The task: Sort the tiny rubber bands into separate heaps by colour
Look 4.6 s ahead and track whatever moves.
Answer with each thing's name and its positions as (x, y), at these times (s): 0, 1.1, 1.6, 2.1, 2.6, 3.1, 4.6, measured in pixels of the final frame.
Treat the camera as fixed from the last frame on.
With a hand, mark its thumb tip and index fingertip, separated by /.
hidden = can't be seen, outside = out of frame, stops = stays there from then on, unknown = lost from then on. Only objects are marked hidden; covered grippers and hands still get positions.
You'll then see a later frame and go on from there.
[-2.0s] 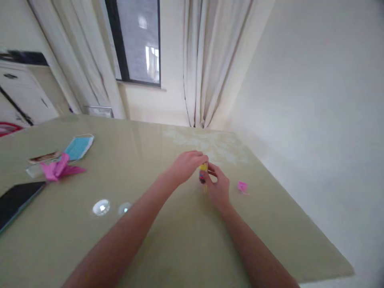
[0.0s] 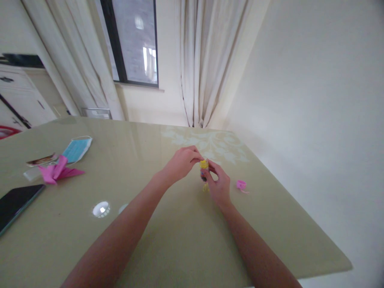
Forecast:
clear tube of coloured rubber bands: (204, 170) (207, 167) (216, 164) (220, 163) (220, 164) (219, 165) (208, 169)
left hand: (199, 158)/(204, 163) (205, 159)/(207, 161) (199, 166)/(203, 162) (195, 171)/(198, 175) (204, 180)/(204, 183) (205, 186)/(208, 189) (196, 162)/(210, 162)
right hand: (204, 169)/(205, 161) (207, 167)/(208, 159) (218, 160)/(220, 154) (222, 158)/(224, 154) (222, 159)/(224, 155) (221, 160)/(223, 156) (209, 166)/(209, 158)

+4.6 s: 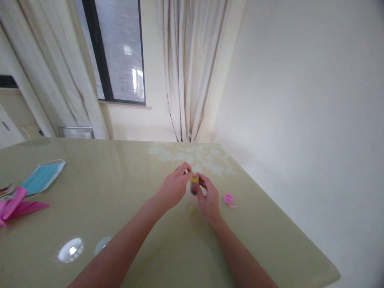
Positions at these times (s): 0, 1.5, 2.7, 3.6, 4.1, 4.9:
left hand: (182, 179)/(196, 178) (187, 173)/(190, 177) (182, 178)/(191, 180) (181, 182)/(189, 186) (180, 178)/(188, 177) (186, 181)/(192, 173)

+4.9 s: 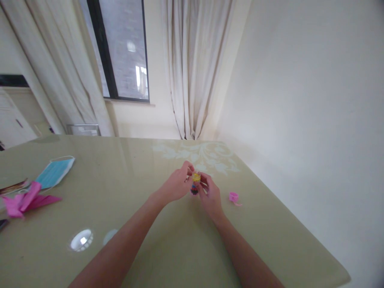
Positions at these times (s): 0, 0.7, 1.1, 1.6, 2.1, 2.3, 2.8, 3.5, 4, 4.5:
clear tube of coloured rubber bands: (196, 183) (176, 191) (184, 193) (184, 191) (183, 192) (181, 192) (181, 192) (182, 193) (182, 188) (184, 185)
pink tube cap: (234, 198) (230, 190) (198, 183) (195, 191) (194, 194) (192, 193) (192, 193) (192, 193) (196, 188) (197, 186)
left hand: (191, 178)/(197, 171) (184, 193)/(181, 191) (189, 199)/(184, 196) (179, 197)/(183, 189) (175, 195)/(182, 185) (174, 196)/(181, 186) (174, 197)/(180, 188) (176, 195)/(181, 192) (182, 193)/(179, 184) (182, 191)/(178, 181)
right hand: (196, 181)/(196, 173) (225, 195)/(230, 191) (196, 186)/(193, 176) (192, 193)/(194, 182) (190, 191)/(191, 185) (193, 187)/(194, 195) (192, 194)/(192, 188) (186, 194)/(191, 197) (194, 185)/(194, 186) (192, 189)/(193, 181)

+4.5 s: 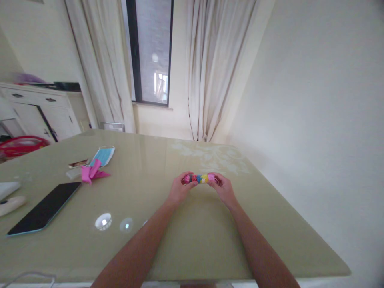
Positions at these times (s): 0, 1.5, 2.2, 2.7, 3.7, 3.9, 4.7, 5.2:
clear tube of coloured rubber bands: (199, 178) (202, 182) (229, 172) (230, 172) (229, 173) (229, 173) (199, 176) (192, 184)
pink tube cap: (211, 178) (213, 176) (231, 165) (232, 165) (232, 165) (232, 165) (206, 168) (205, 178)
left hand: (197, 183)/(193, 175) (198, 190)/(197, 182) (195, 190)/(197, 191) (194, 187)/(192, 197) (191, 195)/(188, 201) (192, 191)/(187, 199) (199, 191)/(194, 175) (185, 187)/(188, 185)
right hand: (207, 181)/(207, 176) (200, 184)/(202, 175) (227, 173)/(227, 168) (227, 173)/(233, 166) (197, 192)/(205, 200) (210, 178)/(218, 190) (197, 178)/(200, 174) (197, 175)/(202, 187)

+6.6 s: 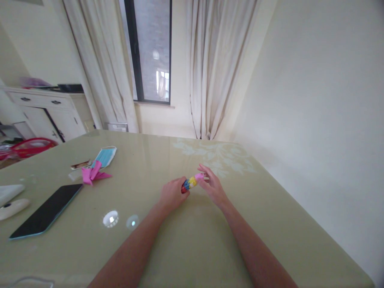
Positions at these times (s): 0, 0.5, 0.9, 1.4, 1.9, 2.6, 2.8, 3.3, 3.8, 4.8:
clear tube of coloured rubber bands: (190, 184) (189, 184) (184, 178) (171, 169) (169, 164) (167, 164) (164, 165) (163, 164) (171, 165) (174, 166)
pink tube cap: (199, 178) (200, 177) (211, 172) (225, 180) (239, 188) stops
left hand: (184, 190)/(185, 188) (185, 191)/(186, 188) (184, 184)/(183, 179) (174, 174)/(169, 166) (170, 167)/(161, 160) (165, 164)/(160, 161) (164, 164)/(157, 160) (163, 163)/(158, 160) (172, 166)/(167, 158) (174, 166)/(171, 159)
right hand: (198, 178)/(198, 167) (197, 178)/(197, 173) (208, 172)/(209, 165) (238, 185)/(239, 184) (190, 175)/(191, 164) (176, 179)/(171, 170) (174, 178)/(169, 173) (175, 174)/(174, 176) (177, 171)/(174, 174) (178, 169)/(177, 178)

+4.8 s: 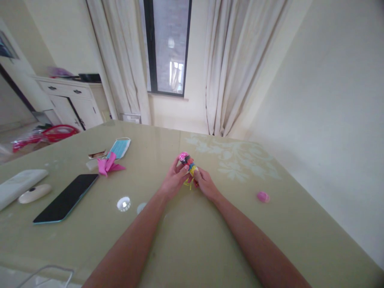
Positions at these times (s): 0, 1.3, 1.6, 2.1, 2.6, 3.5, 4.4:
clear tube of coloured rubber bands: (189, 164) (182, 160) (185, 161) (185, 159) (184, 158) (182, 157) (180, 161)
left hand: (189, 165)/(185, 156) (181, 161)/(176, 152) (186, 163)/(181, 153) (186, 163)/(181, 152) (185, 163)/(180, 151) (184, 161)/(178, 151) (179, 159)/(178, 157)
right hand: (193, 168)/(190, 177) (191, 172)/(190, 167) (190, 173)/(189, 168) (196, 177)/(188, 165) (194, 175)/(188, 173) (196, 174)/(189, 174) (191, 178)/(181, 169)

